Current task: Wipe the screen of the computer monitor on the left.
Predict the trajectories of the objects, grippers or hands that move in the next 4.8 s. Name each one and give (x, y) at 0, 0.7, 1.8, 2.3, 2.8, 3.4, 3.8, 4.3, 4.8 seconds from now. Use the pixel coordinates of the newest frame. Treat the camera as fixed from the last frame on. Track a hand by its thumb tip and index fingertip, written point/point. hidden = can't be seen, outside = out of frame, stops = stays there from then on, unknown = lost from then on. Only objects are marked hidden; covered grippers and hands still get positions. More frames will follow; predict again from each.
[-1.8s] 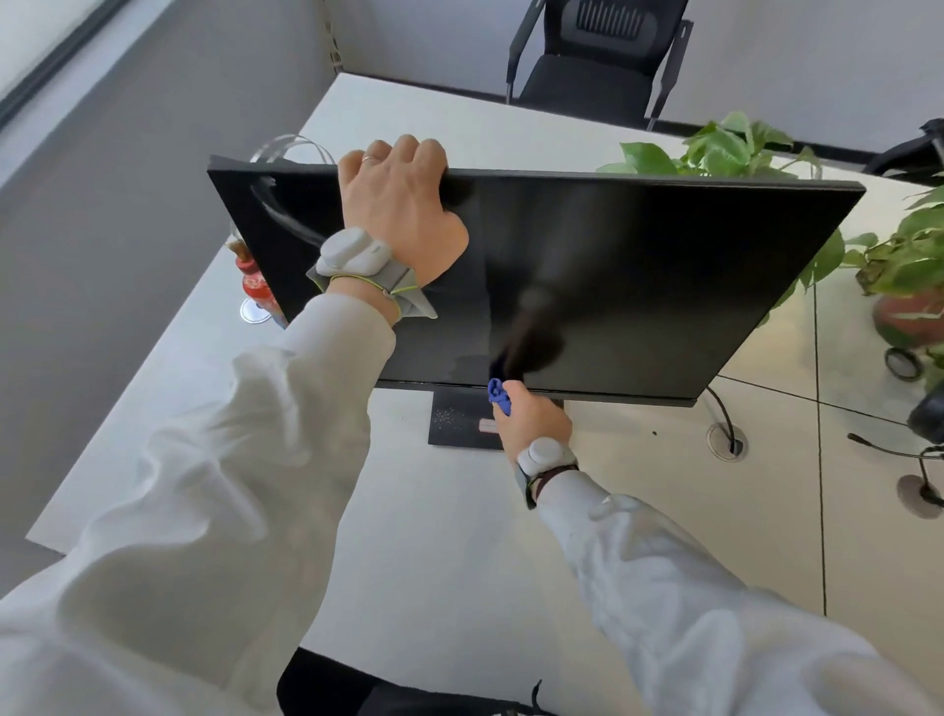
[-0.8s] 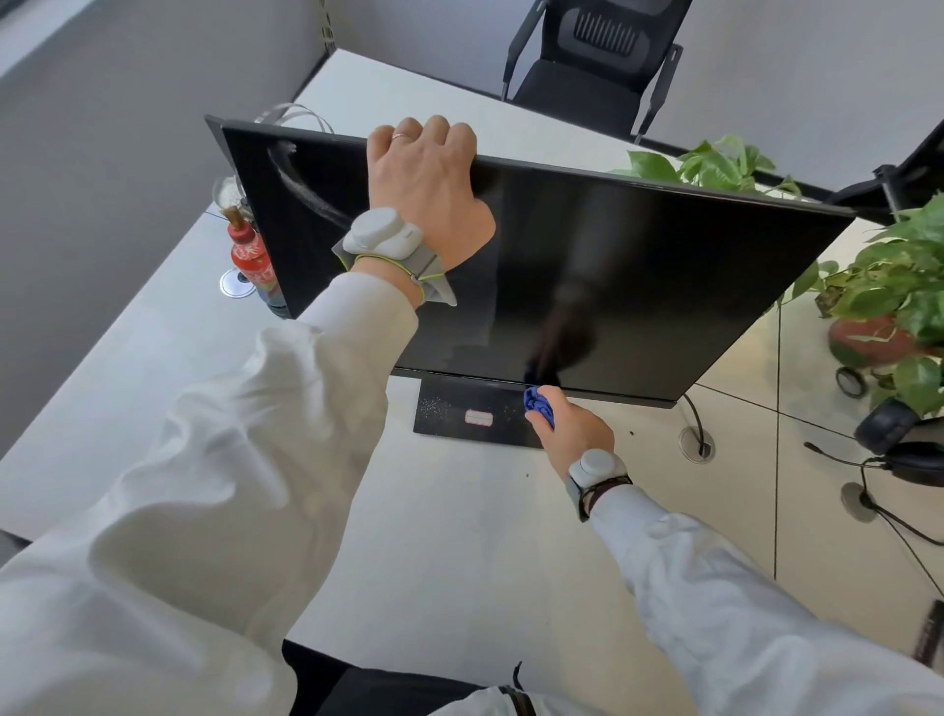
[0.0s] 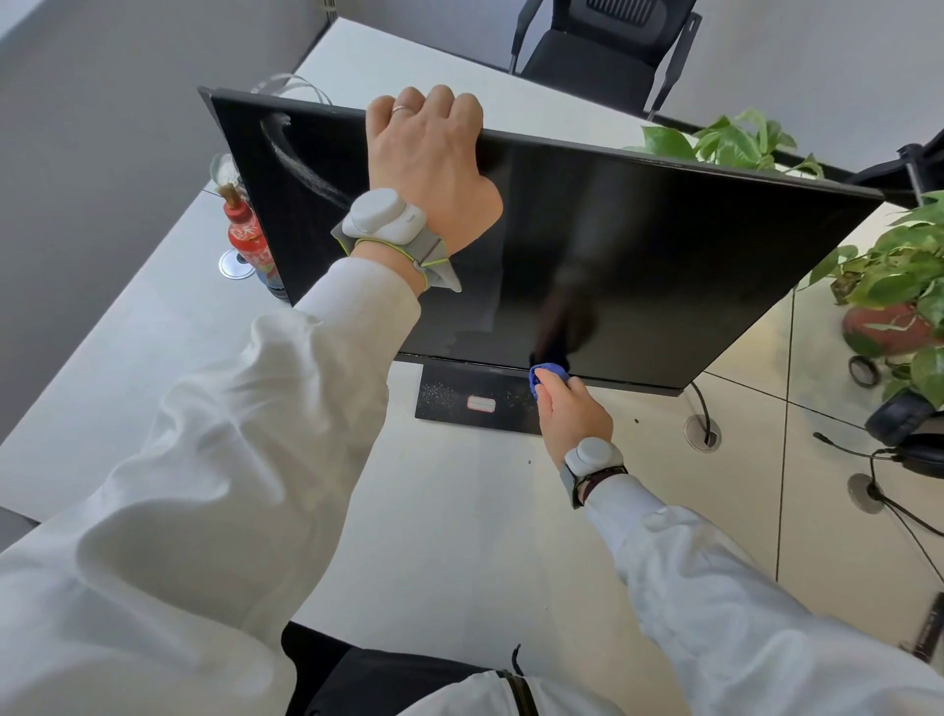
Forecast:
blue cleaning cloth: (546, 376) (517, 383) hidden hidden (491, 373) (559, 392) (498, 373) (485, 344) (486, 320)
left hand: (457, 174)/(454, 143) (460, 175)/(457, 144) (470, 181)/(464, 149) (464, 178)/(463, 148) (458, 180)/(455, 148) (428, 143)/(444, 116) (455, 120)/(427, 145) (436, 123)/(415, 147) (429, 126)/(414, 144)
right hand: (546, 388)/(544, 374) (525, 396)/(517, 374) (549, 401)/(548, 411) (467, 367)/(469, 388) (506, 374)/(504, 379) (575, 385)/(570, 379) (486, 372)/(497, 375) (478, 339)/(474, 358) (485, 316)/(490, 342)

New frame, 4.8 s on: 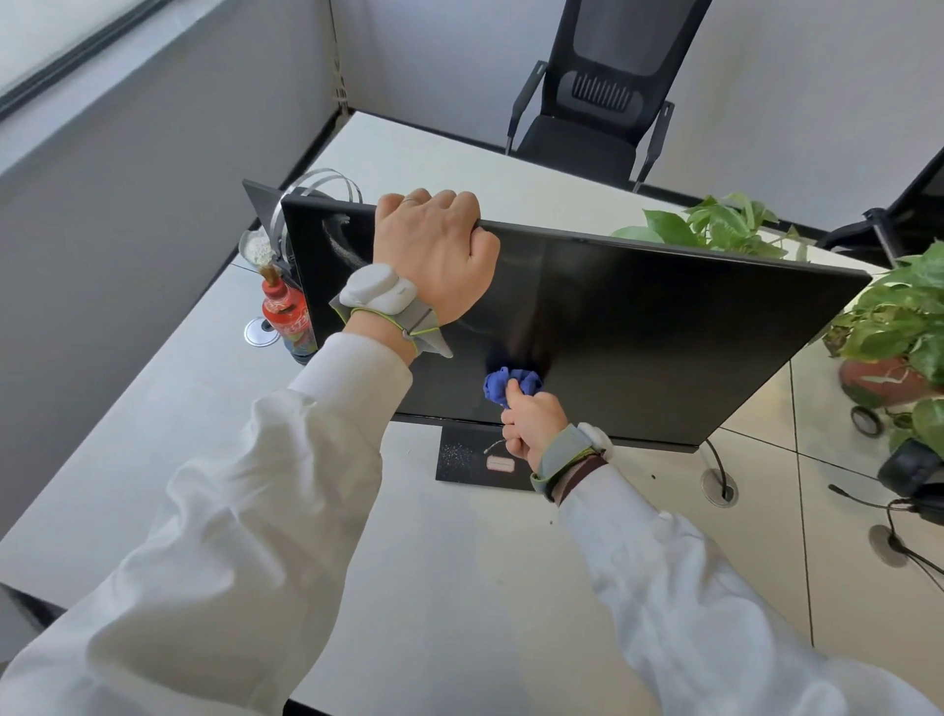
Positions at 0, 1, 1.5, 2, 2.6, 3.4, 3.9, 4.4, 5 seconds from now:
blue cleaning cloth: (510, 385) (519, 358) (512, 364) (514, 370) (518, 352) (543, 270) (548, 238) (539, 284) (589, 259)
left hand: (471, 225)/(454, 237) (468, 231)/(455, 232) (465, 238)/(452, 234) (460, 240)/(452, 235) (450, 255)/(453, 236) stops
right hand: (508, 381)/(515, 406) (516, 353)/(524, 380) (508, 354)/(515, 385) (511, 359)/(514, 390) (516, 342)/(516, 373) (536, 262)/(527, 305) (545, 224)/(529, 261) (540, 272)/(512, 301) (601, 250)/(556, 288)

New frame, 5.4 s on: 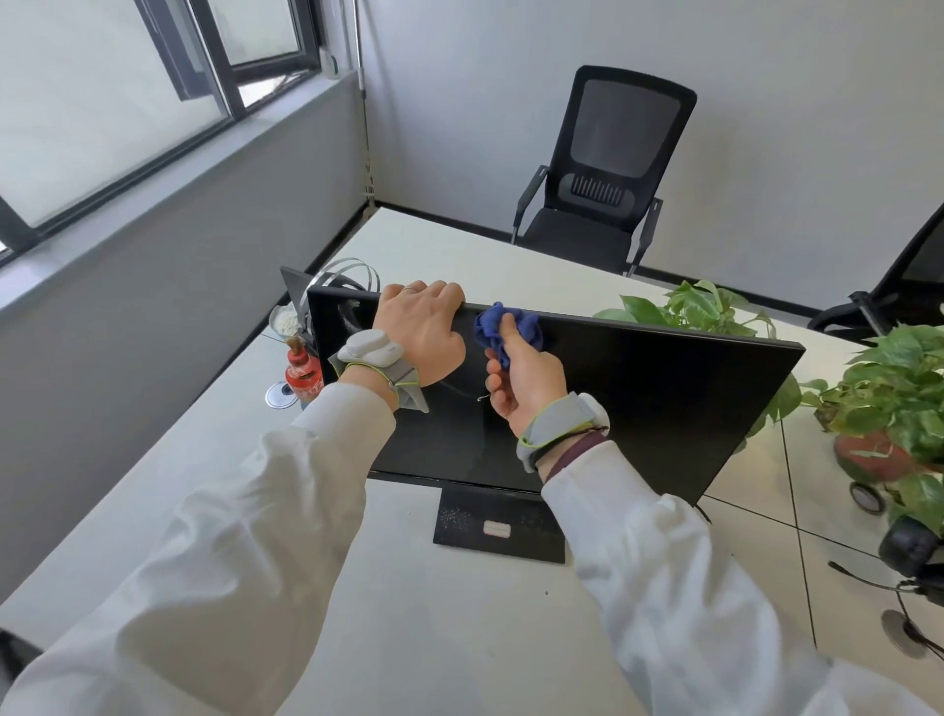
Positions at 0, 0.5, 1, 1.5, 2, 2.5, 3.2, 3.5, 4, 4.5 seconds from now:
blue cleaning cloth: (506, 329) (501, 393) (504, 356) (509, 336) (505, 333) (489, 401) (481, 451) (513, 342) (482, 482) (489, 480)
left hand: (445, 332)/(450, 313) (447, 340)/(456, 310) (448, 342)/(454, 314) (445, 345)/(453, 315) (448, 344)/(454, 314) (445, 343)/(453, 314) (442, 339)/(449, 311) (448, 345)/(455, 315) (443, 344)/(449, 316) (386, 331)/(377, 258)
right hand: (503, 311)/(482, 352) (491, 385)/(485, 414) (495, 355)/(491, 381) (499, 332)/(495, 358) (496, 329)/(491, 356) (482, 394)/(479, 419) (472, 446)/(474, 473) (506, 342)/(499, 369) (475, 475)/(473, 500) (484, 476)/(484, 501)

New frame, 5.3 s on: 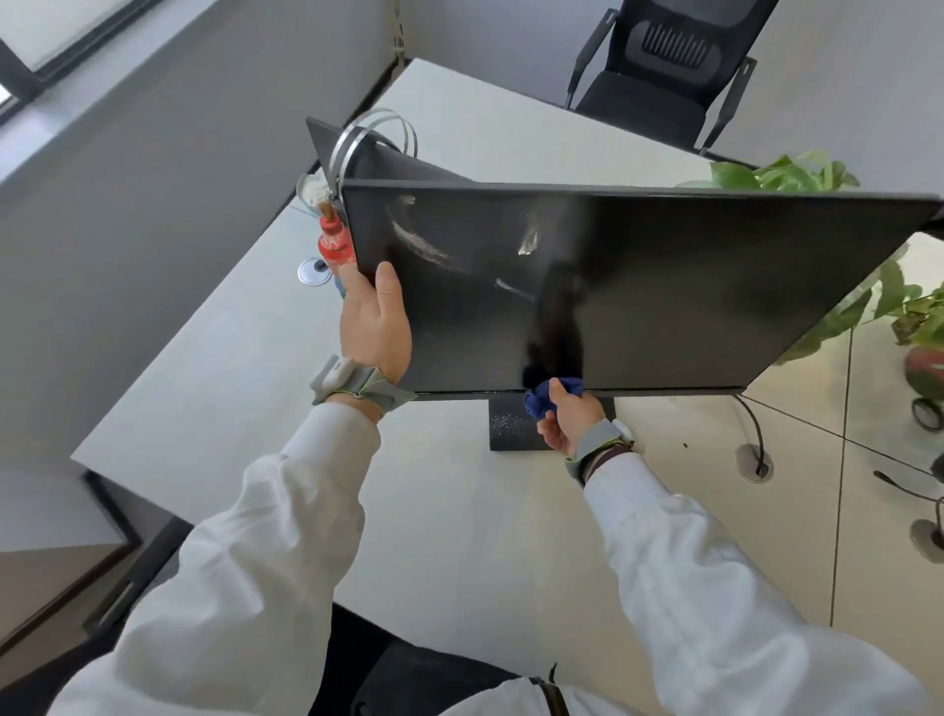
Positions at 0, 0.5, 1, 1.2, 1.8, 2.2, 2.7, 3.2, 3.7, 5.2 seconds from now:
blue cleaning cloth: (552, 396) (567, 419) (546, 421) (530, 426) (488, 446) (557, 414) (541, 412) (511, 431) (528, 430) (526, 364)
black computer monitor: (602, 295) (611, 319) (619, 323) (623, 324) (630, 324) (627, 323) (630, 323) stops
left hand: (378, 267)/(373, 265) (367, 345)/(394, 338) (340, 291)/(393, 291) (318, 269)/(384, 271) (331, 245)/(386, 286) (335, 247)/(389, 285) (328, 252)/(379, 285) (325, 254)/(377, 292) stops
right hand: (550, 377)/(549, 397) (577, 406)/(566, 421) (550, 414)/(547, 425) (540, 420)/(536, 431) (494, 432)/(490, 452) (558, 405)/(552, 428) (544, 409)/(547, 423) (515, 422)/(508, 449) (531, 421)/(535, 436) (538, 354)/(535, 382)

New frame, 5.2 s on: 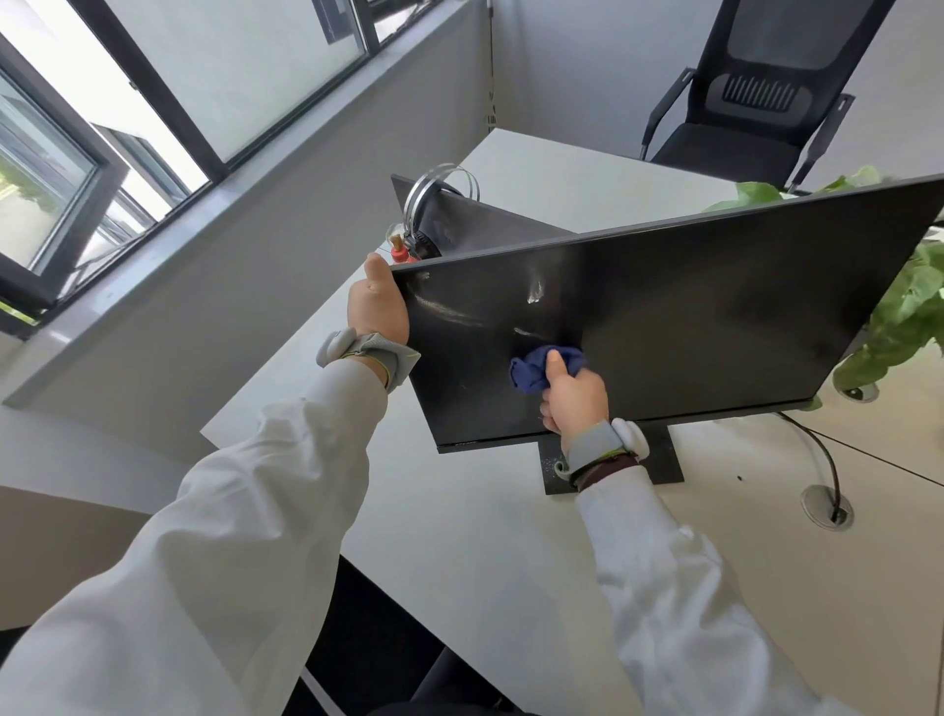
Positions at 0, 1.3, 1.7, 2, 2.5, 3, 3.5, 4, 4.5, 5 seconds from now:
blue cleaning cloth: (543, 368) (545, 343) (544, 348) (548, 373) (544, 304) (542, 296) (540, 358) (541, 355) (551, 281) (541, 266)
right hand: (554, 359)/(551, 385) (553, 331)/(550, 361) (547, 328)/(546, 364) (551, 361)/(555, 390) (551, 289)/(551, 329) (546, 277)/(547, 318) (543, 341)/(550, 369) (547, 339)/(545, 367) (555, 264)/(552, 308) (545, 242)/(546, 291)

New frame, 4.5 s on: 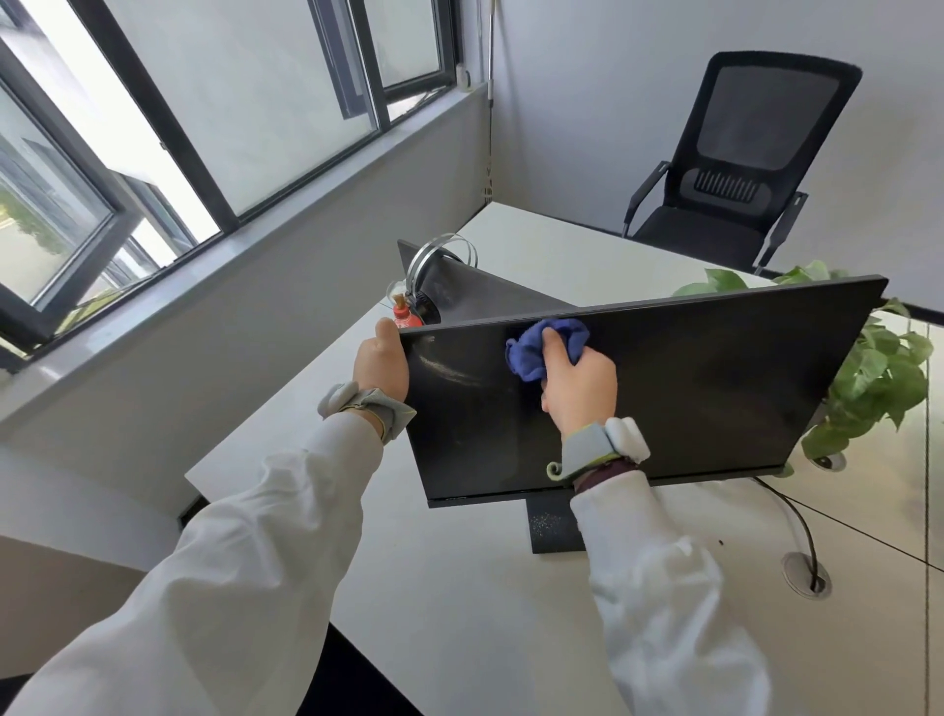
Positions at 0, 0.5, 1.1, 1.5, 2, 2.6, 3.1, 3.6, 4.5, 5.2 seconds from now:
blue cleaning cloth: (544, 347) (535, 333) (521, 335) (517, 403) (521, 429) (515, 402) (509, 349) (507, 355) (506, 424) (503, 430)
right hand: (548, 332)/(544, 371) (540, 313)/(539, 356) (524, 312)/(527, 350) (515, 382)/(519, 421) (518, 410)/(521, 442) (513, 383)/(515, 422) (512, 328)/(512, 370) (510, 328)/(515, 367) (503, 405)/(512, 436) (501, 409)/(507, 444)

